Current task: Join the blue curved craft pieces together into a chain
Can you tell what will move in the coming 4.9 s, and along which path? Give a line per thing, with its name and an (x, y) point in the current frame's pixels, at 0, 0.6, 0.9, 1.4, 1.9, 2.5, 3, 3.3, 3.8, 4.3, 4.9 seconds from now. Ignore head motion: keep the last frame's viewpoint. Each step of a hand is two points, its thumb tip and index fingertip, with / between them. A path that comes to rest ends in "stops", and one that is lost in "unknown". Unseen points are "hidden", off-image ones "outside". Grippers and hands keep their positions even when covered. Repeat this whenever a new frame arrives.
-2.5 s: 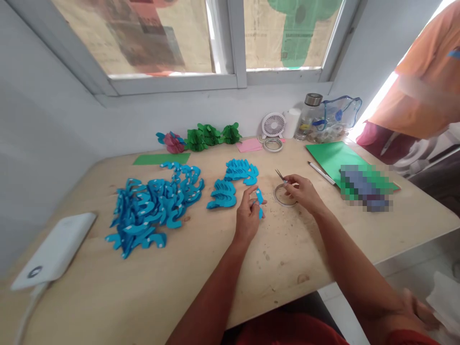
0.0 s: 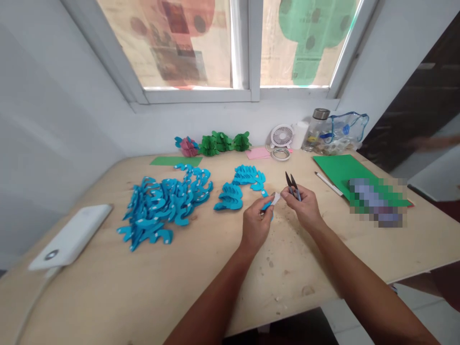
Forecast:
small thread snips: (293, 187) (291, 180) (283, 190) (279, 190) (278, 189) (276, 190) stops
blue curved paper piece: (267, 204) (263, 209) (263, 209) (263, 209) (263, 211) stops
left hand: (273, 207)/(276, 197) (266, 202)/(266, 196) (267, 202)/(266, 195) (268, 203)/(268, 196) (266, 203)/(266, 196) (266, 202)/(264, 195) (264, 202)/(263, 195) (267, 201)/(266, 196) (267, 203)/(266, 197) (267, 203)/(266, 197) (262, 200)/(260, 194)
right hand: (282, 193)/(284, 199) (292, 183)/(285, 192) (287, 185)/(279, 202) (283, 188)/(278, 204) (281, 191)/(280, 202) (280, 192)/(278, 203) (280, 191)/(276, 205) (281, 192)/(276, 205) (280, 192)/(277, 204) (279, 193)/(281, 206) (278, 194)/(283, 207)

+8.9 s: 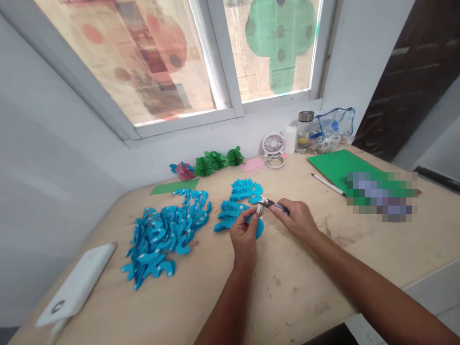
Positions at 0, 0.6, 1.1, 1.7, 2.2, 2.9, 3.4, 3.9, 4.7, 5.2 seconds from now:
small thread snips: (271, 204) (270, 206) (270, 207) (287, 192) (290, 191) (265, 212) (260, 223) (261, 224) stops
thin roll of white tape: (260, 209) (264, 213) (264, 213) (275, 209) (280, 211) (288, 213) stops
blue curved paper piece: (259, 226) (262, 228) (263, 227) (274, 222) (291, 219) (258, 231) (251, 235) (246, 228) stops
left hand: (257, 215)/(255, 209) (263, 216)/(262, 209) (263, 216)/(262, 209) (275, 214)/(276, 206) (291, 211)/(294, 206) (256, 217)/(259, 215) (252, 218)/(252, 220) (248, 217)/(248, 213) (252, 221)/(253, 216) (252, 220)/(254, 220)
right hand: (271, 208)/(278, 217) (270, 210)/(274, 217) (269, 211)/(273, 218) (284, 195)/(286, 201) (287, 194)/(289, 199) (265, 217)/(271, 217) (263, 223)/(271, 234) stops

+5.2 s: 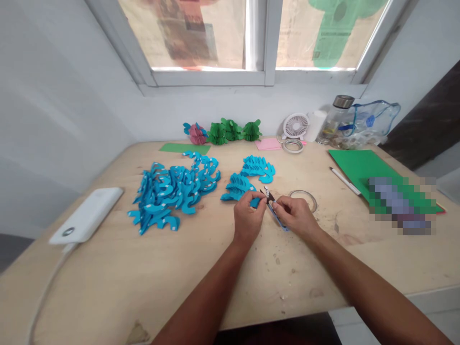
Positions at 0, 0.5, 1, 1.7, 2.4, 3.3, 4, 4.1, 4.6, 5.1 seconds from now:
small thread snips: (274, 207) (290, 199) (296, 201) (292, 190) stops
blue curved paper piece: (256, 202) (255, 201) (256, 201) (266, 207) (272, 209) (276, 203) (276, 200) stops
left hand: (263, 199)/(265, 200) (264, 200)/(264, 202) (266, 201)/(267, 203) (272, 204)/(273, 202) (277, 206)/(273, 189) (276, 206)/(275, 207) (278, 206)/(275, 211) (275, 204)/(274, 209) (273, 206)/(275, 211) (272, 207)/(274, 211)
right hand: (274, 205)/(283, 217) (288, 196)/(292, 207) (300, 191)/(300, 196) (281, 201)/(281, 204) (277, 201)/(274, 208) (282, 197)/(278, 201) (281, 197)/(279, 202) (281, 198)/(278, 203) (279, 201)/(277, 208) (279, 202)/(278, 210)

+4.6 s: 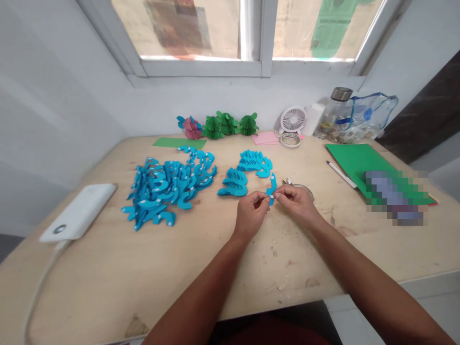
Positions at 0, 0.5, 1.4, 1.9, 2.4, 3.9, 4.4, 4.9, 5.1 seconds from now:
blue curved paper piece: (271, 191) (271, 191) (271, 191) (271, 191) (269, 189) (269, 188) (269, 188) (283, 191) (296, 199)
left hand: (270, 200)/(271, 205) (268, 201)/(271, 205) (268, 201)/(270, 207) (267, 202)/(269, 208) (267, 198)/(270, 204) (270, 198)/(271, 200) (271, 198)/(271, 201) (277, 204)/(280, 207) (287, 211)/(291, 214)
right hand: (276, 195)/(273, 202) (276, 196)/(275, 204) (274, 198)/(270, 204) (274, 197)/(271, 204) (278, 193)/(274, 201) (296, 183)/(292, 183) (293, 183)/(290, 183) stops

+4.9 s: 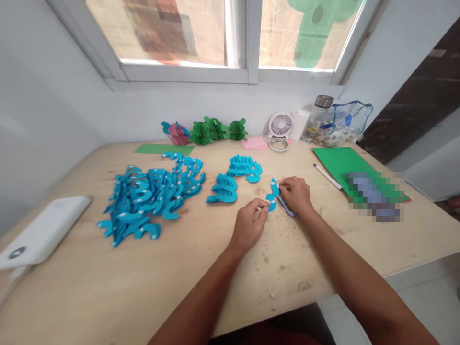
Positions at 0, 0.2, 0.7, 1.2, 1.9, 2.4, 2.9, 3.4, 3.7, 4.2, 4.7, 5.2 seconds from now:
blue curved paper piece: (272, 196) (286, 203) (288, 199) (288, 200) (272, 186) (264, 188) (269, 183) (270, 183) (269, 183) (268, 188) stops
left hand: (268, 209)/(271, 211) (277, 215)/(282, 218) (280, 209)/(283, 213) (279, 209)/(284, 214) (272, 199)/(273, 203) (263, 192)/(264, 190) (268, 196)/(267, 196) stops
right hand: (282, 187)/(280, 188) (282, 188)/(280, 188) (280, 187)/(279, 189) (281, 186)/(280, 190) (288, 178)/(287, 182) (272, 190)/(273, 193) (271, 192)/(272, 194) (271, 194)/(270, 195) stops

